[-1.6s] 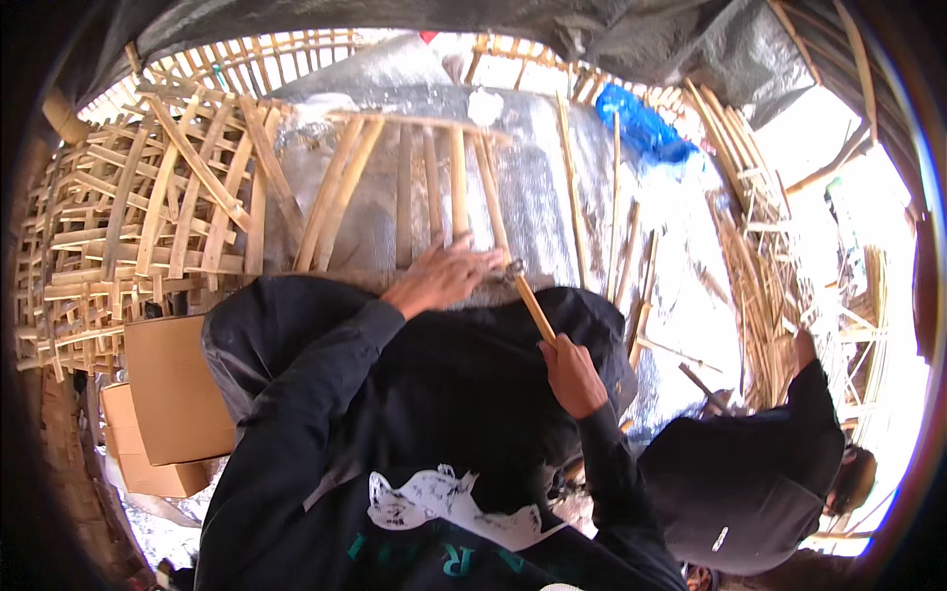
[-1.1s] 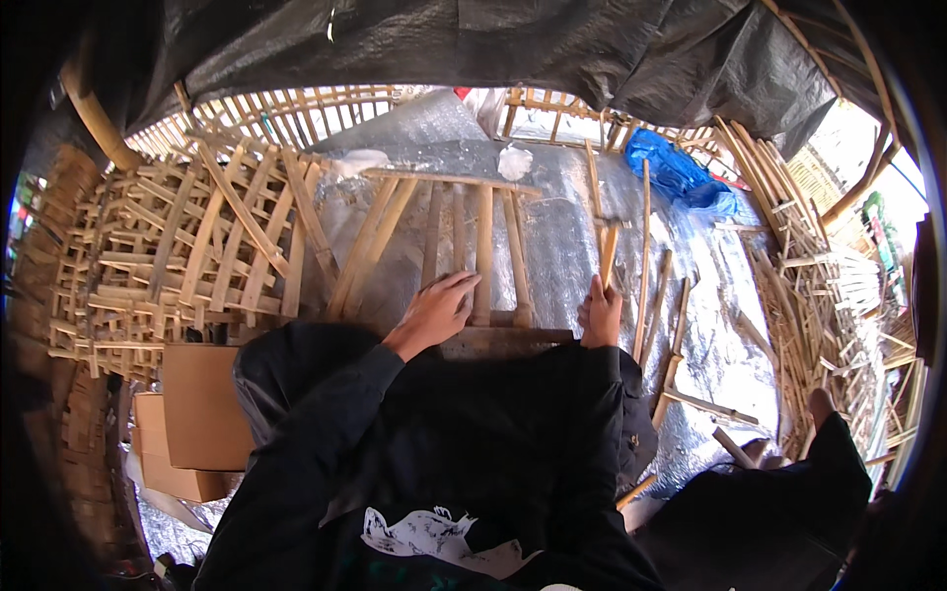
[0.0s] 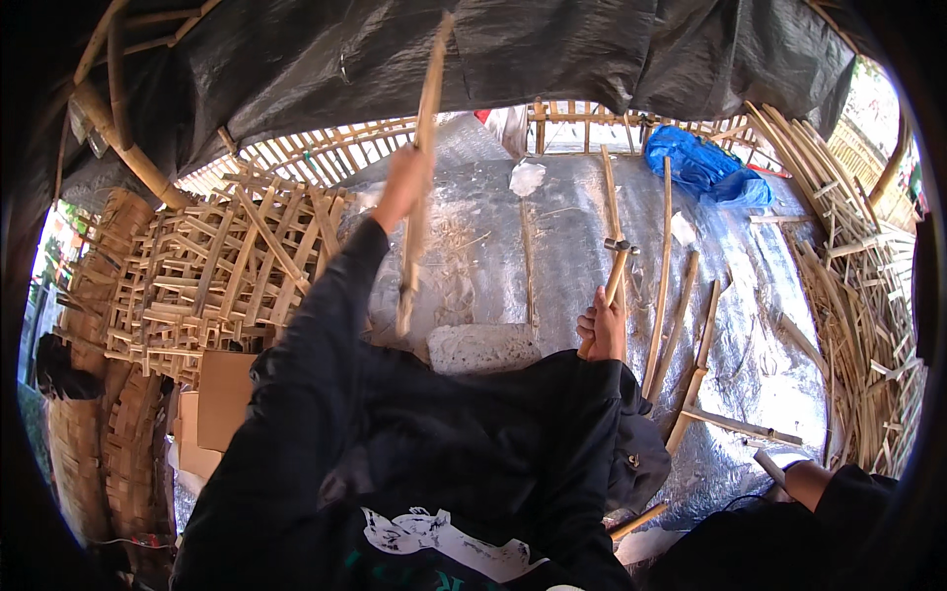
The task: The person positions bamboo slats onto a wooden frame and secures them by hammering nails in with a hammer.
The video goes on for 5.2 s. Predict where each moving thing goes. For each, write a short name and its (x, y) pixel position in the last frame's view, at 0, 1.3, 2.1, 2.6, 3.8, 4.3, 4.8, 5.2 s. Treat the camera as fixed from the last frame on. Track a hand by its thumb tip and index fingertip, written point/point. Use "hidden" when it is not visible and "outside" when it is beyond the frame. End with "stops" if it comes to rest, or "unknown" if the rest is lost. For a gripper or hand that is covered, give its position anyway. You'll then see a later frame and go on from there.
wooden-handled hammer: (613, 284) (638, 305) (633, 305) (623, 305) (609, 302) (609, 300) (603, 310) (607, 312)
bamboo slat frame: (422, 174) (466, 263) (466, 253) (469, 257) (460, 263) stops
left hand: (429, 154)/(431, 162) (433, 249)/(453, 242) (413, 350)/(414, 330) (536, 286)/(532, 278) (503, 283)/(492, 277) (495, 279)/(488, 271) (501, 295)/(491, 288) (501, 289)/(486, 256)
right hand: (600, 283)/(599, 307) (629, 311)/(617, 323) (623, 299)/(611, 307) (609, 302)/(603, 320) (578, 323)/(594, 326) (576, 323)/(590, 327) (574, 332)/(587, 334) (578, 333)/(595, 333)

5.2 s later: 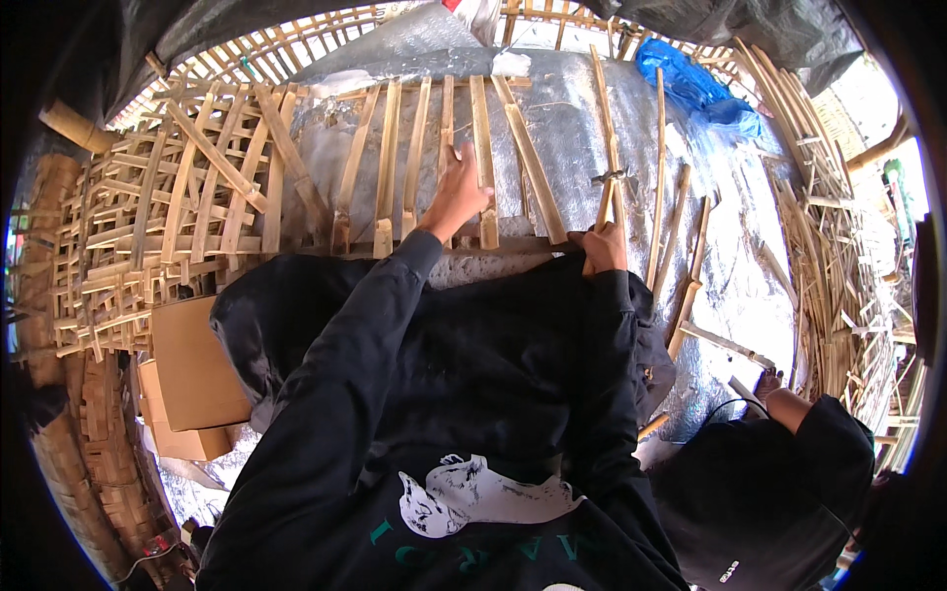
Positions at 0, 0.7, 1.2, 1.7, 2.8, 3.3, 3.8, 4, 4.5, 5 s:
wooden-handled hammer: (602, 216) (615, 187) (624, 193) (631, 201) (624, 202) (617, 200) (615, 199) (599, 186) (525, 192) (522, 195)
left hand: (489, 186)/(470, 149) (426, 199)/(421, 191) (533, 112)/(537, 108) (516, 115)/(516, 112) (472, 228)/(477, 222) (481, 240)/(487, 236) (489, 237)/(502, 228) (493, 242)/(508, 217) (486, 236)/(492, 205) (488, 238)/(492, 205)
right hand: (572, 235)/(589, 237) (590, 212)/(601, 217) (596, 215)/(606, 222) (602, 224)/(607, 226) (599, 215)/(606, 220) (592, 213)/(598, 217) (590, 212)/(597, 217) (572, 209)/(584, 217) (504, 235)/(519, 222) (501, 237)/(517, 226)

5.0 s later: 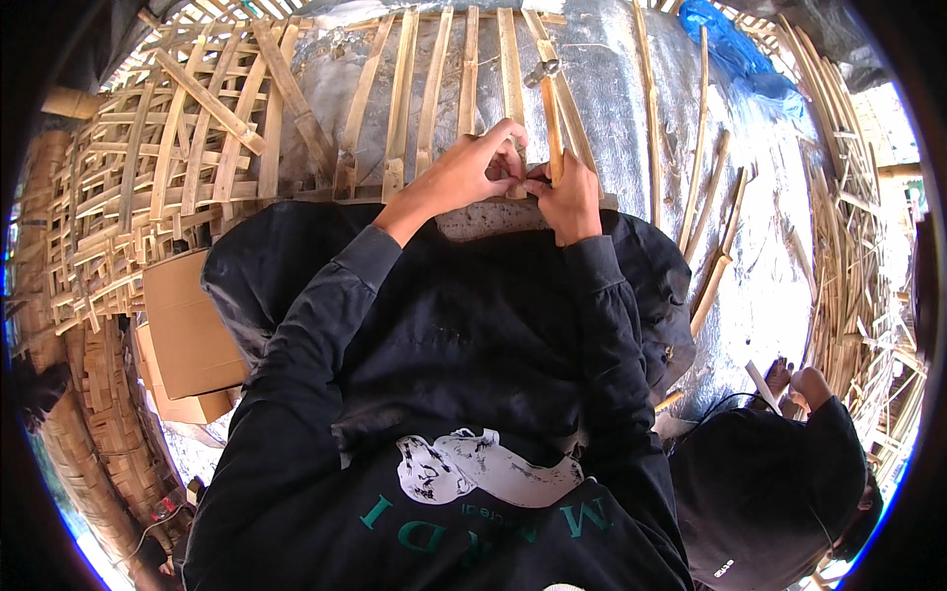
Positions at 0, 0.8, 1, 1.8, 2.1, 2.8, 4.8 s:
wooden-handled hammer: (555, 139) (552, 140) (555, 140) (568, 220) (570, 227) (564, 222) (572, 222)
left hand: (514, 184)/(522, 147) (517, 185)/(504, 152) (516, 185)/(500, 155) (520, 183)/(507, 158) (523, 184)/(508, 159) (521, 186)/(507, 162) (505, 171)/(527, 146)
right hand: (528, 183)/(546, 173) (526, 180)/(545, 172) (529, 177)/(550, 170) (573, 262)/(586, 269) (573, 269)/(588, 274) (568, 268)/(585, 271) (570, 272)/(585, 283)

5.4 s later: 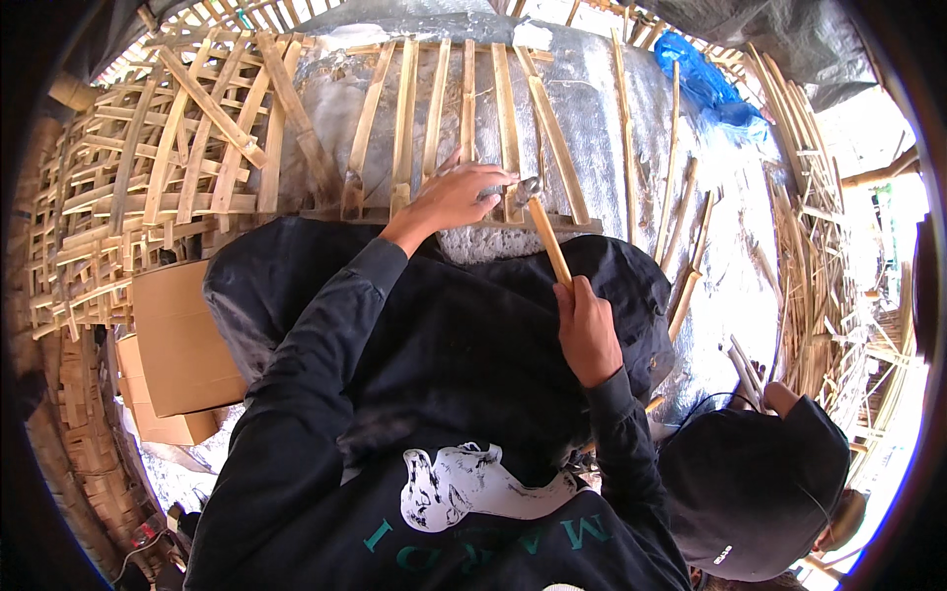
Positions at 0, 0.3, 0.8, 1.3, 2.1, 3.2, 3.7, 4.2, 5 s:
left hand: (498, 198)/(512, 180) (495, 197)/(514, 177) (481, 190)/(514, 179) (476, 194)/(516, 179) (485, 193)/(519, 180) (481, 191)/(518, 180) (489, 193)/(519, 180) (480, 187)/(517, 178) (478, 188)/(515, 178)

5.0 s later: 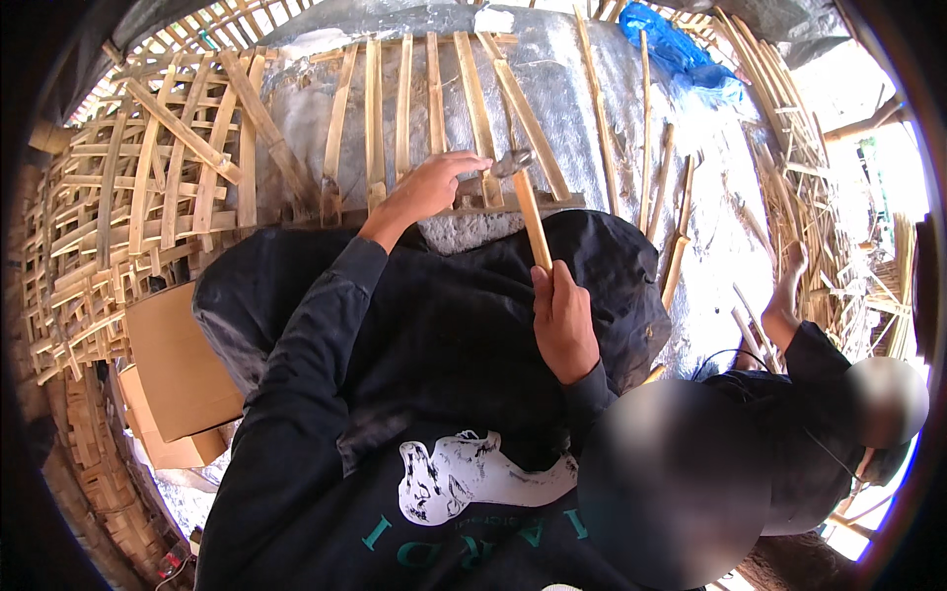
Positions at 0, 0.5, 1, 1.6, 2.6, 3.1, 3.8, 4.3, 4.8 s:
wooden-handled hammer: (534, 226) (517, 238) (549, 221) (542, 222) (534, 231) (535, 229) (520, 233) (534, 248) (513, 236)
right hand: (530, 273)/(546, 285) (526, 275)/(540, 286) (543, 267)/(555, 282) (540, 267)/(554, 281) (544, 268)/(559, 278) (537, 271)/(553, 281) (527, 271)/(545, 277) (532, 285)/(545, 298) (518, 275)/(527, 289)

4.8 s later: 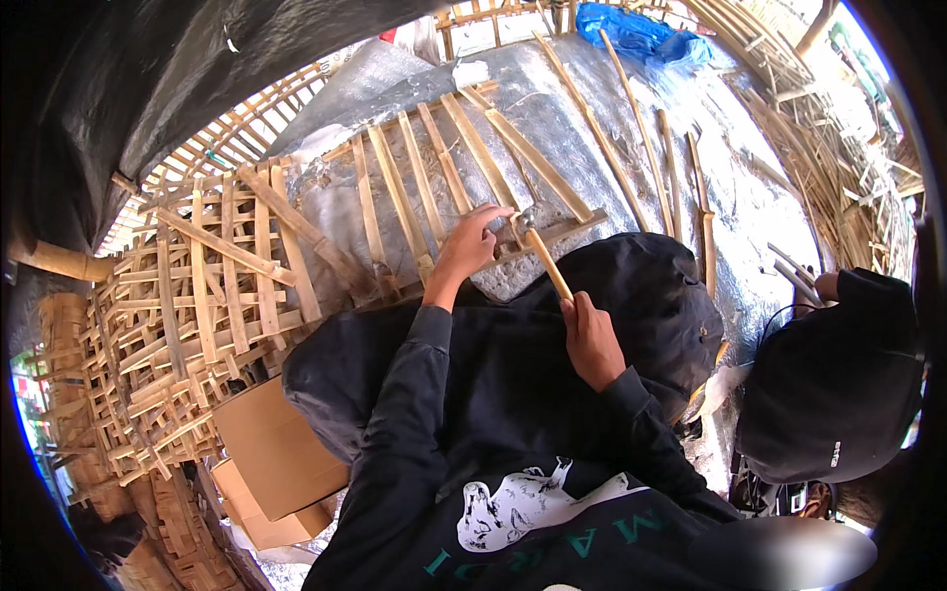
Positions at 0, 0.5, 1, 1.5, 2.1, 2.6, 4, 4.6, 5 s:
wooden-handled hammer: (550, 269) (554, 272) (565, 269) (571, 269) (563, 268) (562, 270) (566, 268) (575, 263) (566, 265)

